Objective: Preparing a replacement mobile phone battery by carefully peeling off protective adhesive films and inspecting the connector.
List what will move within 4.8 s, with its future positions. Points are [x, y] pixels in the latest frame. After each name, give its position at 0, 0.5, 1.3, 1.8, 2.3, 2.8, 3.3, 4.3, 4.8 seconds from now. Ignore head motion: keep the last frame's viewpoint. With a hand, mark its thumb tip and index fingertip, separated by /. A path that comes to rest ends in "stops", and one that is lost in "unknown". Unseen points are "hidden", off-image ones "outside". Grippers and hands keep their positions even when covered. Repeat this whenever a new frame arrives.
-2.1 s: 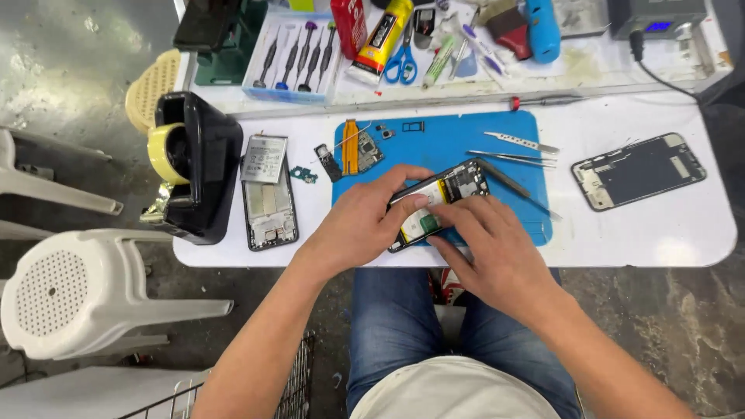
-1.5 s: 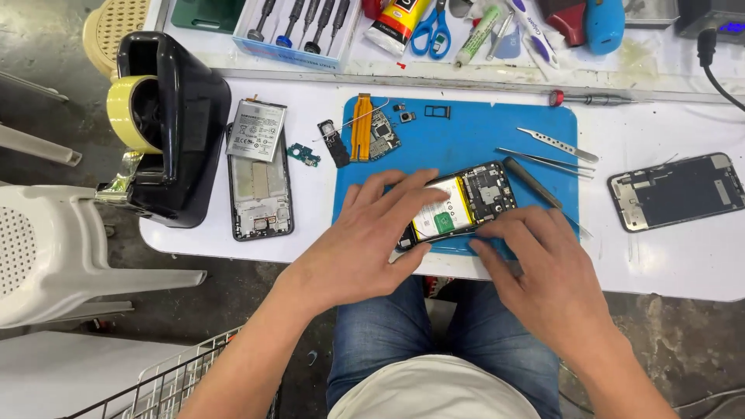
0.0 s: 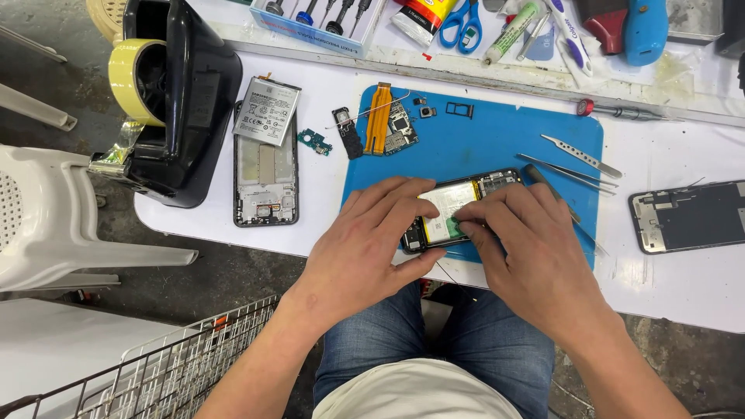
opened black phone chassis: [459, 212] [458, 213] [448, 217] [450, 214] [457, 209] [466, 224] [474, 211] outside outside
white battery with yellow edges: [449, 213] [448, 214] [442, 217] [443, 214] [449, 210] [486, 188] [561, 238] [572, 230] [542, 233]
left hand: [442, 254]/[431, 219] [440, 253]/[440, 199] [437, 253]/[432, 186] [441, 247]/[439, 184] [446, 246]/[442, 198] [451, 206]/[461, 193] [453, 260]/[451, 186] [346, 5]/[290, 13] [533, 241]/[538, 191]
right hand: [467, 226]/[462, 222] [467, 233]/[461, 226] [474, 239]/[484, 240] [467, 232]/[452, 227] [471, 223]/[462, 220] [486, 207]/[489, 200] [586, 248]/[573, 234] [597, 239]/[578, 225] [579, 256]/[600, 199]

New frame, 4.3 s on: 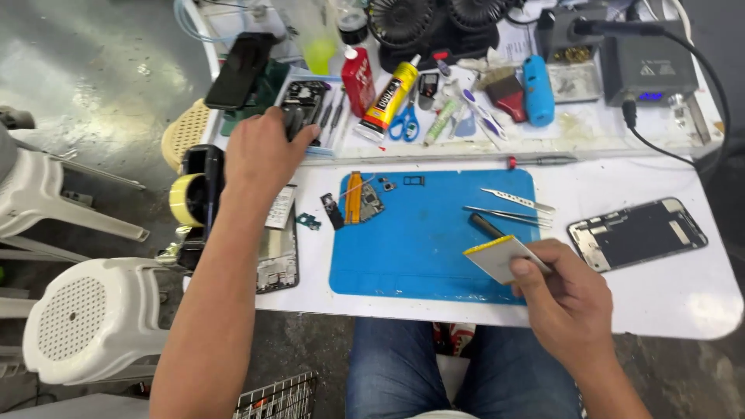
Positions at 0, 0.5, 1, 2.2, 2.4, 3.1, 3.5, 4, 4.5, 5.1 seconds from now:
white battery with yellow edges: [505, 260] [464, 263] [447, 251] [426, 248] [425, 249] [443, 247] stops
black-handled pry knife: [489, 228] [489, 228] [489, 228] [510, 191] [516, 188] stops
plain steel curved-tip tweezers: [509, 215] [509, 215] [509, 215] [509, 215] [486, 212] [497, 237] [489, 234] [486, 238] stops
left hand: [316, 129]/[281, 141] [453, 270]/[459, 232] [434, 264]/[436, 233] [415, 248]/[427, 222] [426, 253]/[433, 225] [442, 242]/[464, 231] stops
right hand: [522, 263]/[513, 255] [510, 280]/[516, 231] [474, 247]/[475, 231] [530, 190]/[517, 180] [520, 224]/[514, 208] [501, 253]/[492, 230] [501, 247]/[489, 231] [498, 250]/[487, 235] [497, 251]/[486, 236] [499, 251]/[486, 241]

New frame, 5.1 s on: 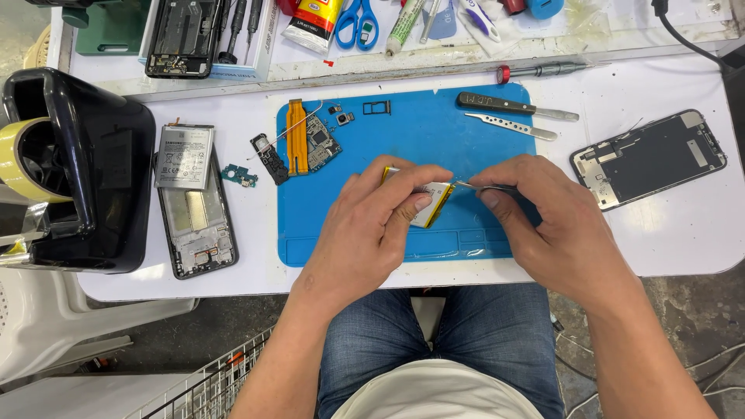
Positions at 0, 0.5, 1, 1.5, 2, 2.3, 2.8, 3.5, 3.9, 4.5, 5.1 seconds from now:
left hand: [417, 196]/[450, 178] [422, 196]/[451, 178] [422, 198]/[451, 180] [420, 195]/[446, 174] [421, 197]/[450, 179] [420, 198]/[449, 180] [419, 199]/[451, 181] [422, 202]/[439, 171] [425, 205]/[435, 164] [426, 205]/[438, 175] [426, 204]/[438, 176]
right hand: [493, 195]/[476, 183] [494, 196]/[476, 186] [491, 199]/[475, 185] [493, 205]/[472, 200] [490, 201]/[474, 187] [489, 201]/[472, 187] [491, 199]/[472, 189] [489, 202]/[475, 190] [490, 202]/[474, 192] stops

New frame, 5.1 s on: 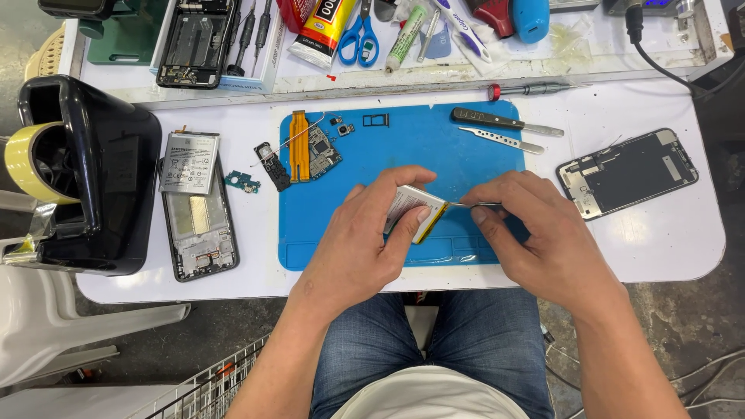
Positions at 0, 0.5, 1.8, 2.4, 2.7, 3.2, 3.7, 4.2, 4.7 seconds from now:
white battery with yellow edges: [416, 213] [415, 213] [414, 215] [413, 216] [415, 218] [412, 215] [412, 213] [405, 214] [399, 218]
plain steel curved-tip tweezers: [480, 205] [479, 203] [488, 204] [477, 205] [478, 210] [479, 190] [475, 184] stops
left hand: [423, 211]/[434, 185] [423, 211]/[432, 185] [421, 214]/[432, 184] [421, 215]/[432, 186] [423, 216]/[436, 187] [428, 216]/[430, 173] [427, 218]/[420, 156] stops
right hand: [480, 213]/[465, 203] [481, 212]/[466, 200] [487, 215]/[470, 201] [479, 213]/[463, 206] [481, 216]/[466, 209] [479, 197]/[477, 190] [447, 220]/[450, 212] [447, 213]/[450, 224] [444, 237]/[441, 225]

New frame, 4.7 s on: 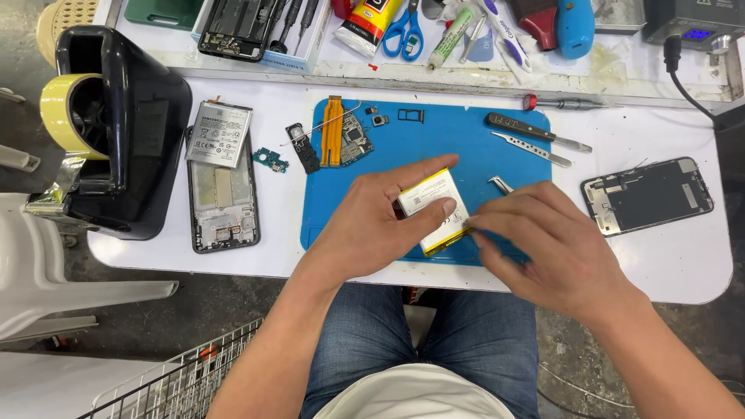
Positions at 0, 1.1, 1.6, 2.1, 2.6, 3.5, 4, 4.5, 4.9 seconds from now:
white battery with yellow edges: [434, 212] [437, 218] [437, 221] [434, 198] [507, 221] [493, 231] stops
left hand: [450, 205]/[459, 158] [450, 211]/[468, 172] [451, 215]/[465, 168] [444, 196]/[425, 144] [466, 213]/[474, 194] [459, 200]/[452, 213] [467, 218]/[468, 206] [466, 207]/[463, 214] [461, 212]/[465, 209]
right hand: [476, 236]/[475, 223] [473, 248]/[477, 225] [478, 234]/[491, 248] [508, 235]/[522, 194] [510, 225]/[513, 212] [491, 230]/[475, 220] [498, 231]/[487, 224] [496, 235]/[487, 219] [492, 228]/[477, 217]

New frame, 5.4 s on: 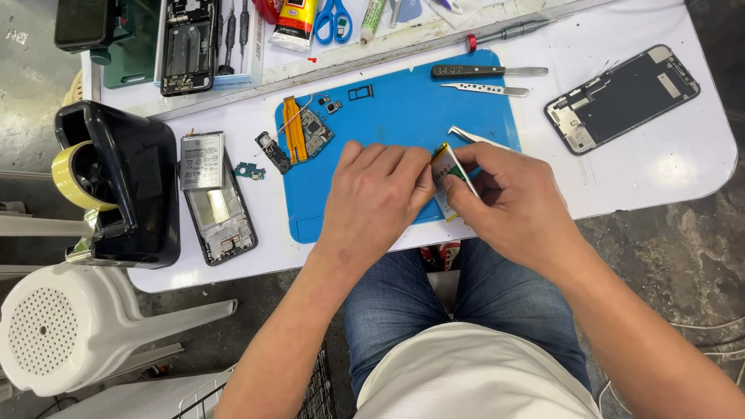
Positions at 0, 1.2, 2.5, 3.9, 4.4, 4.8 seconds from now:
left hand: [423, 156]/[415, 174] [419, 152]/[414, 163] [412, 146]/[404, 181] [422, 158]/[421, 162] [423, 147]/[415, 170] [427, 160]/[426, 158]

